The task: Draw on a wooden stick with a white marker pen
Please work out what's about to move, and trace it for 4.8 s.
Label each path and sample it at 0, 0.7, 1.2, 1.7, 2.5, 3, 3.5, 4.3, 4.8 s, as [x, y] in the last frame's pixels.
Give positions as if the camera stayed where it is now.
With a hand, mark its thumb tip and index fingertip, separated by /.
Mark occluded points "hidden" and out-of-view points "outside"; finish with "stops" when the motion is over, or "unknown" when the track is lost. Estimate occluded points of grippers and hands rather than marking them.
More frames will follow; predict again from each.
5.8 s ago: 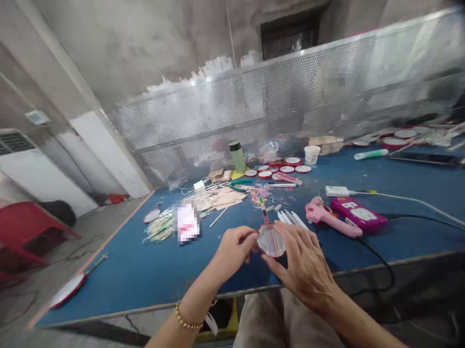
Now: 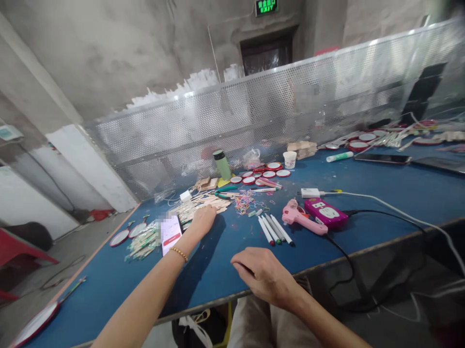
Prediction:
red-rimmed white disc: [248, 180] [248, 180] [250, 178] [247, 191] [226, 205] [226, 208] [227, 208] [228, 229] [223, 230]
small pink rubber band: hidden hidden hidden hidden hidden hidden [249, 198] [231, 211] [233, 208]
left hand: [210, 213]/[214, 214] [241, 186]/[240, 188] [247, 180]/[248, 181] [240, 199]/[244, 201] [228, 206]/[230, 204] [224, 210]/[229, 203] [229, 209]/[232, 205] [236, 212]/[233, 213] [234, 214]/[232, 213]
right hand: [236, 263]/[233, 270] [236, 267]/[232, 273] [235, 266]/[235, 277] [263, 207]/[259, 212] [256, 179]/[258, 183] [256, 199]/[257, 203] [255, 200]/[255, 201] [228, 212]/[234, 214] [231, 211]/[240, 216]

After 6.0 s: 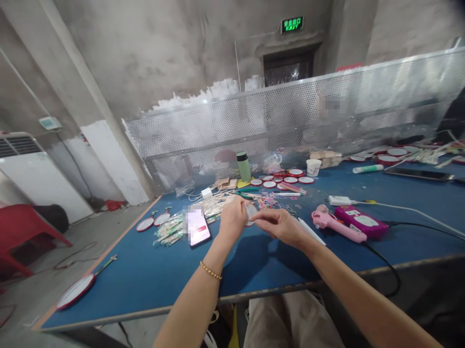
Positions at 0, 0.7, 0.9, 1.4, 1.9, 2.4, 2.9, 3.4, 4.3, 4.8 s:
red-rimmed white disc: [251, 213] [252, 207] [256, 209] [258, 205] [254, 205] [255, 204] [257, 206] [262, 207] [266, 203] [267, 202]
left hand: [243, 202]/[246, 205] [240, 197]/[244, 201] [251, 201]/[253, 203] [257, 207]/[259, 199] [248, 205]/[255, 199] [247, 203]/[253, 195] [249, 204]/[257, 196] [255, 206]/[257, 198] [258, 207]/[257, 204] [257, 208]/[259, 210]
right hand: [255, 222]/[251, 221] [250, 217]/[253, 225] [256, 214]/[259, 222] [261, 210]/[264, 215] [257, 212]/[257, 215] [261, 218]/[257, 214] [268, 214]/[268, 210] [259, 209]/[262, 208] [263, 205]/[265, 210] [266, 203]/[265, 210]

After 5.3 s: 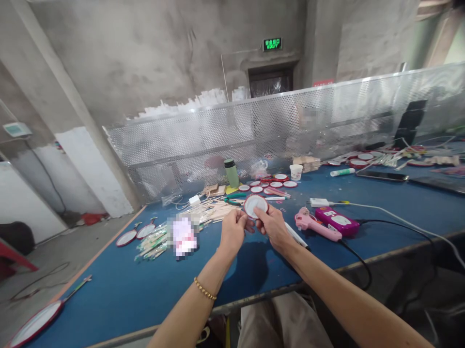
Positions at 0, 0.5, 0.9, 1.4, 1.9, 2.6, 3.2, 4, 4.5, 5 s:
red-rimmed white disc: [256, 207] [256, 207] [255, 208] [251, 212] [240, 224] [237, 217] [238, 217] [238, 225] [235, 226] [236, 229]
left hand: [247, 216]/[248, 219] [251, 213]/[248, 219] [251, 215]/[248, 220] [248, 210]/[247, 217] [236, 221]/[238, 224] [228, 214]/[229, 220] [228, 214]/[232, 219] [230, 221]/[236, 219] [230, 218]/[235, 215] [234, 219]/[241, 222]
right hand: [253, 207]/[255, 214] [252, 208]/[255, 214] [252, 208]/[256, 214] [248, 213]/[251, 219] [241, 222]/[246, 229] [273, 193]/[277, 190] [275, 193]/[280, 190] [243, 209]/[242, 212] [248, 210]/[246, 212] [247, 215]/[244, 217]

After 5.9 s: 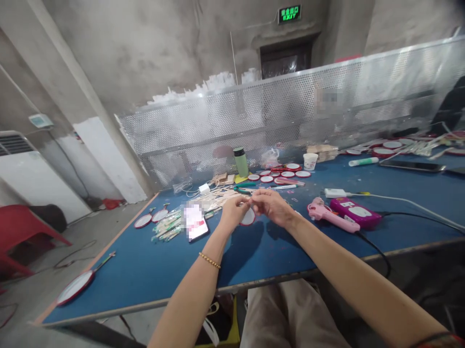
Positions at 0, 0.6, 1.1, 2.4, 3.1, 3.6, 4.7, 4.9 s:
red-rimmed white disc: [247, 215] [244, 211] [243, 203] [247, 211] [237, 199] [239, 199] [250, 211] [251, 211]
small red rubber band: [249, 200] [249, 196] hidden hidden hidden hidden [247, 209] [248, 208]
right hand: [253, 198]/[255, 201] [253, 195]/[248, 197] [249, 206]/[248, 194] [246, 214]/[241, 203] [241, 216]/[241, 214] [244, 216]/[240, 212] unknown

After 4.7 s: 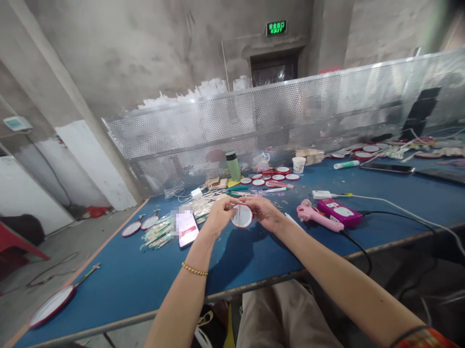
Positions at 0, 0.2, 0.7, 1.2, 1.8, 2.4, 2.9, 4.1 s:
red-rimmed white disc: [242, 216] [242, 215] [243, 216] [243, 217] [244, 217] [244, 214] [234, 203] [236, 204]
small red rubber band: [239, 214] [240, 213] [241, 213] [241, 214] [242, 214] [242, 212] [232, 203] hidden
left hand: [239, 211]/[241, 205] [238, 210]/[239, 203] [241, 210]/[238, 201] [242, 210]/[239, 202] [243, 211]/[240, 203] [242, 208]/[239, 200] [231, 199]/[228, 196] [229, 205]/[227, 198]

